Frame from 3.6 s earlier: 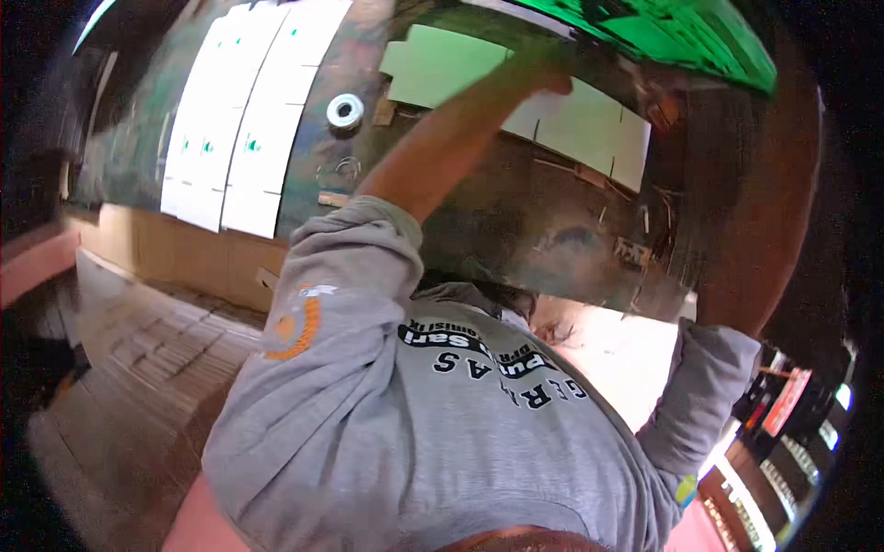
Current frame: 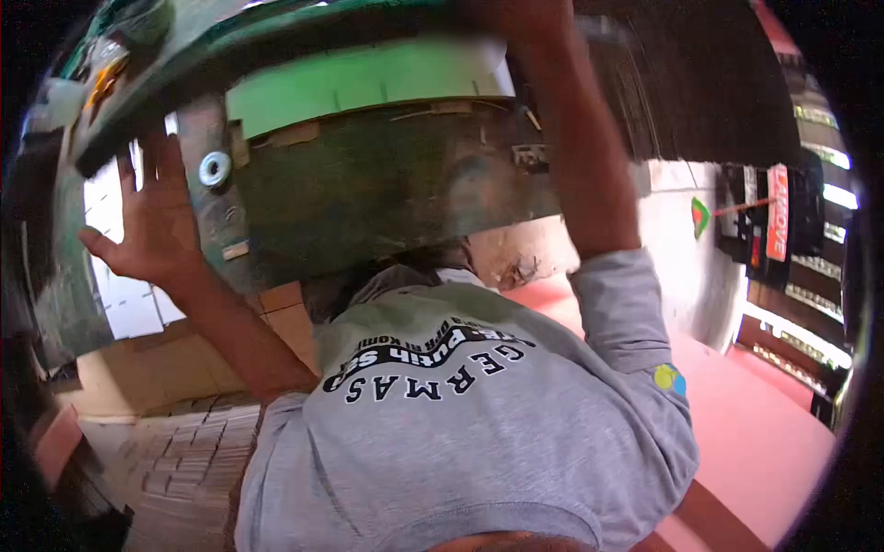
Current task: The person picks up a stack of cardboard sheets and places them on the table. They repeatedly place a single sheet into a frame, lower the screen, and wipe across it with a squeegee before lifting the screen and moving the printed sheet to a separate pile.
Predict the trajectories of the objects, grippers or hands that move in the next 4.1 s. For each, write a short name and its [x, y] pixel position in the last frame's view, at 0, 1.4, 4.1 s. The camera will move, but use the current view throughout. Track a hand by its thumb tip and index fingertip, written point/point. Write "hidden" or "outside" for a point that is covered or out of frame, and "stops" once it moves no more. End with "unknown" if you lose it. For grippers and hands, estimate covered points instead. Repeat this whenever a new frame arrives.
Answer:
green screen printing frame: hidden [273, 121] outside
white cardboard sheet: [370, 83] hidden [341, 114]

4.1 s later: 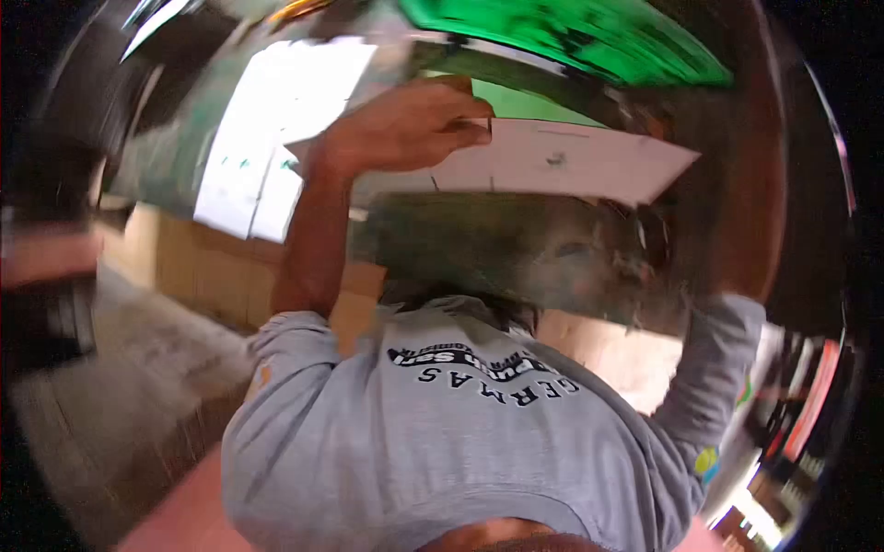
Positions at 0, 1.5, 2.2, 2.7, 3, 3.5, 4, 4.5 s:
green screen printing frame: [580, 34] [499, 78] [502, 157] [498, 154] [495, 151] [490, 147] [463, 135] [461, 132]
dark squeegee: hidden [666, 64] [579, 103] [585, 122] [574, 101] [557, 113] [437, 122] [445, 74]
white cardboard sheet: [511, 159] [296, 133] stops
left hand: [439, 140]/[440, 133] [265, 92]/[332, 80] [364, 141]/[358, 168] [362, 142]/[359, 172] [363, 142]/[360, 172] [360, 144]/[360, 166] stops

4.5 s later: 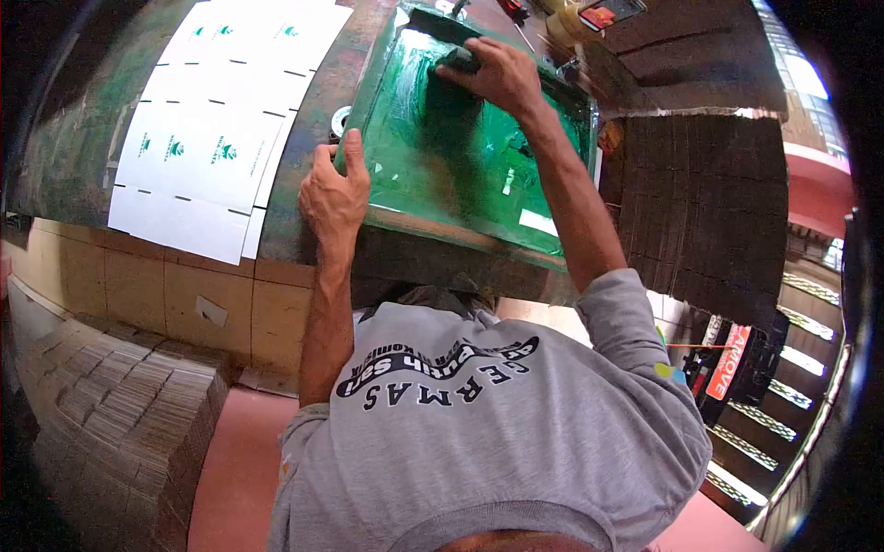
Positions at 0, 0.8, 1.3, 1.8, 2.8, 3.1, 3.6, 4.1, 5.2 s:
green screen printing frame: [477, 135] [567, 115] hidden hidden [571, 18] [600, 63] [491, 151] [485, 144] [456, 141]
dark squeegee: [457, 62] hidden hidden hidden [695, 9] [666, 47] [581, 150] [477, 40] [422, 112]
white cardboard sheet: [549, 167] [549, 167] hidden hidden [200, 111] stops
left hand: [356, 135]/[338, 154] [313, 12]/[368, 30] unknown
right hand: [442, 74]/[467, 57] [696, 121]/[711, 117] unknown

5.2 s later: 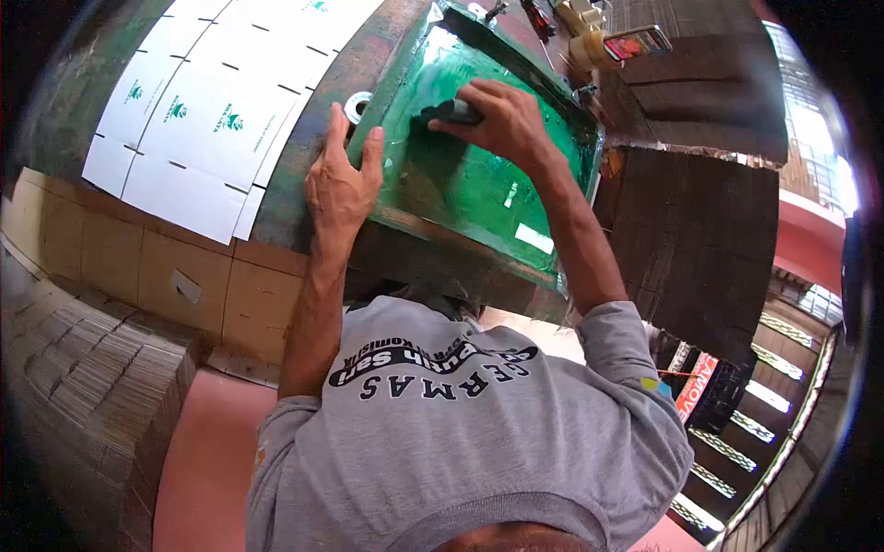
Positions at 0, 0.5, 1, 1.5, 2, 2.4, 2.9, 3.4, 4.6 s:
green screen printing frame: [477, 149] [477, 140] [474, 142] [486, 152] [507, 165] [505, 164] [505, 165] [531, 186] hidden
dark squeegee: [446, 113] [470, 94] [481, 37] [509, 128] [582, 136] [571, 191] [579, 155] [633, 206] hidden
left hand: [379, 131]/[341, 111] [367, 130]/[350, 127] [366, 132]/[352, 131] [368, 134]/[356, 133] [364, 133]/[351, 133] stops
right hand: [443, 123]/[465, 97] [460, 97]/[494, 93] [478, 60]/[504, 56] [505, 135]/[519, 118] [572, 143]/[592, 132] [563, 195]/[583, 188] [567, 162]/[586, 148] [627, 204]/[641, 201] unknown

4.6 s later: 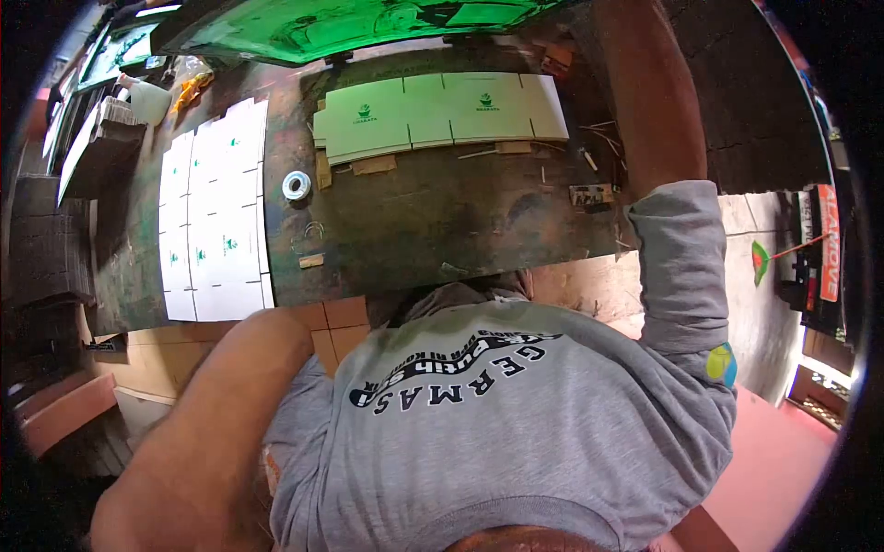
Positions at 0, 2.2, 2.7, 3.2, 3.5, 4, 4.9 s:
green screen printing frame: hidden hidden hidden [430, 0] outside outside outside
white cardboard sheet: [439, 113] [439, 113] [440, 111] [441, 107] [297, 135] [231, 221] [219, 211]

